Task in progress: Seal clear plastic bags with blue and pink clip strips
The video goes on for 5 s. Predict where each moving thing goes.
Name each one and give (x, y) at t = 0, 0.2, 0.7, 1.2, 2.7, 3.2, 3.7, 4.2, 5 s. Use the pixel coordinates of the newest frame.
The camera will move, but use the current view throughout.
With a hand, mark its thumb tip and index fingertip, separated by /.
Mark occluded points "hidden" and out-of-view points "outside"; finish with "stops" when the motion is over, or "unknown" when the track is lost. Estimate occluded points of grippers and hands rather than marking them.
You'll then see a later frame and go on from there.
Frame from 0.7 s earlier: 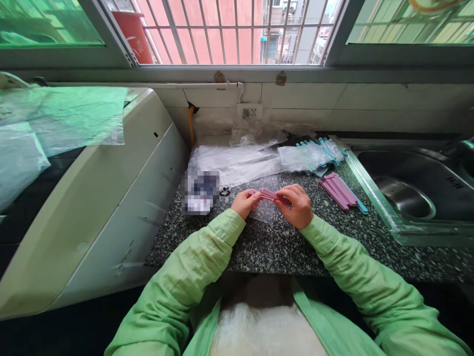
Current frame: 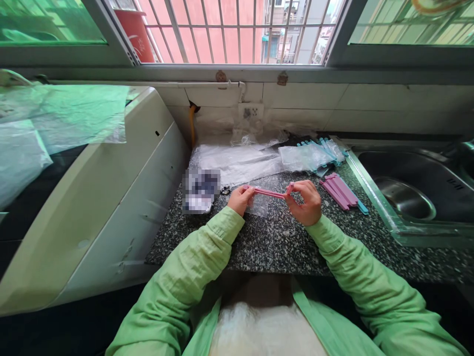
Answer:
pink sealing clip: (271, 194) (275, 193) (281, 191) (284, 189) (289, 196) (291, 191) (287, 196) (287, 197) (282, 197)
left hand: (258, 186)/(253, 192) (255, 185)/(251, 191) (250, 183)/(246, 189) (248, 182)/(242, 187) (256, 186)/(252, 190) (263, 194)/(259, 194) (261, 193)/(259, 192) (262, 194)/(259, 189) (260, 191)/(255, 192)
right hand: (285, 193)/(287, 193) (288, 192)/(290, 193) (293, 191)/(294, 189) (297, 191)/(298, 188) (280, 197)/(282, 195) (286, 191)/(289, 189) (281, 197)/(283, 195) stops

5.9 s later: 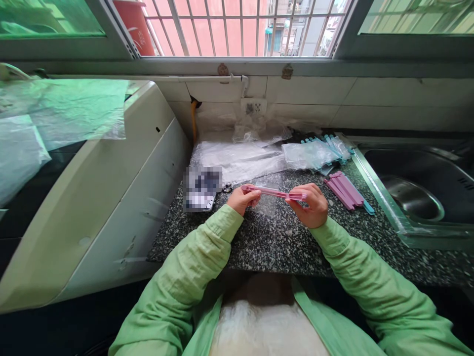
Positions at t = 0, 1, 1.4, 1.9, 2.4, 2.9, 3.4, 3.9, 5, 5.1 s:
left hand: (265, 192)/(258, 193) (266, 194)/(258, 191) (267, 196)/(260, 193) (270, 196)/(261, 193) (270, 197)/(261, 193) (272, 199)/(264, 196) stops
right hand: (287, 198)/(289, 196) (284, 199)/(279, 193) (284, 199)/(281, 192) (283, 198)/(282, 187) (282, 197)/(281, 196) (283, 194)/(283, 197) (282, 193)/(283, 197) (285, 191)/(285, 195) (279, 201)/(281, 201) (279, 201)/(281, 201)

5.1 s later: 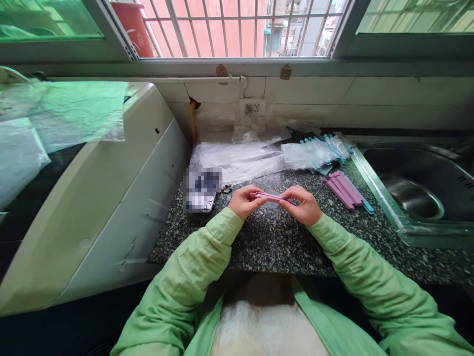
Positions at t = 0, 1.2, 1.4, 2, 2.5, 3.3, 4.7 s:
pink sealing clip: (271, 198) (272, 195) (271, 191) (272, 192) (268, 189) (271, 193) (322, 152)
small clear plastic bag: (270, 202) (271, 193) (272, 194) (272, 196) (267, 195) (270, 191) (308, 158)
left hand: (271, 199)/(266, 198) (269, 194)/(262, 197) (272, 199)/(265, 200) (272, 198)/(263, 199) (262, 187)/(256, 191) (263, 188)/(257, 192) (298, 151)/(296, 153)
right hand: (279, 201)/(281, 201) (280, 199)/(280, 196) (282, 196)/(283, 194) (282, 196)/(283, 195) (276, 201)/(277, 201) (281, 197)/(282, 193) (326, 156)/(329, 153)

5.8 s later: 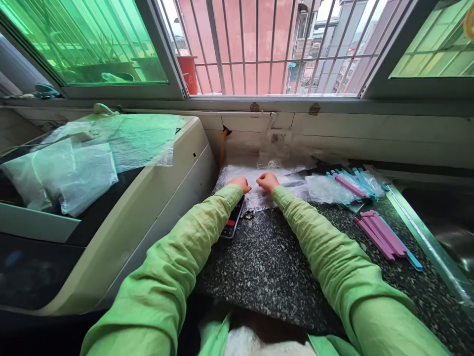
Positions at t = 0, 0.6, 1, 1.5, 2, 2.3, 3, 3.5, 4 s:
small clear plastic bag: (254, 193) (295, 208) (296, 240) (293, 237) (291, 226) (290, 225) (297, 229) (305, 253) (303, 250)
left hand: (250, 189)/(247, 190) (283, 202)/(283, 201) (289, 224)/(286, 227) (282, 225)/(281, 229) (279, 217)/(275, 223) (280, 215)/(275, 220) (289, 235)/(283, 235) (295, 250)/(289, 250) (300, 244)/(292, 242)
right hand: (258, 181)/(256, 183) (308, 212)/(308, 216) (309, 239)/(311, 243) (309, 234)/(310, 237) (306, 235)/(305, 235) (303, 237)/(304, 240) (312, 231)/(310, 229) (301, 236)/(303, 239) (301, 234)/(302, 235)

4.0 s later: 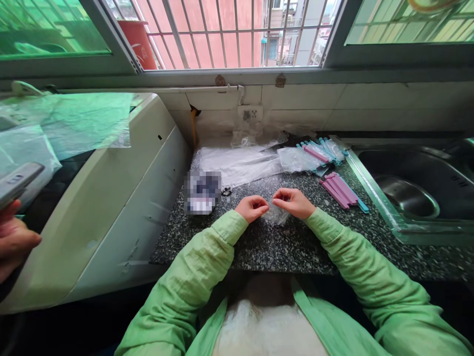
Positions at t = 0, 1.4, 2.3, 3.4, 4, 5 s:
small clear plastic bag: (276, 213) (268, 208) (266, 213) (264, 211) (261, 204) (262, 203)
left hand: (272, 207)/(266, 207) (265, 200)/(260, 200) (268, 203)/(264, 203) (265, 200)/(260, 201) (263, 196)/(258, 198) (259, 195)/(259, 196)
right hand: (273, 199)/(275, 201) (277, 196)/(279, 199) (269, 203)/(271, 205) (272, 199)/(274, 203) (296, 188)/(295, 188) (315, 193)/(318, 195)

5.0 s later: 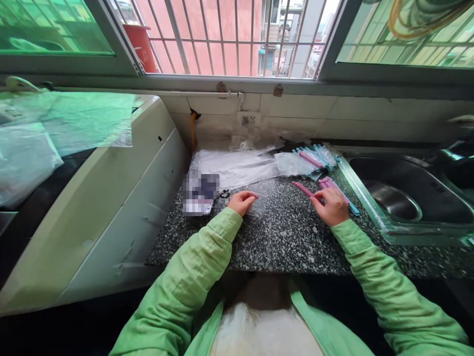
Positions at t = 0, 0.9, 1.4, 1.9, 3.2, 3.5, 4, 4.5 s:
pink sealing clip: (305, 191) (265, 194) (263, 198) stops
left hand: (257, 197)/(257, 198) (256, 197)/(259, 197) (255, 200)/(259, 197) (256, 201)/(258, 199) (253, 188)/(258, 200) (254, 190)/(261, 201) stops
right hand: (310, 196)/(313, 198) (272, 197)/(272, 199) (271, 199)/(269, 199) stops

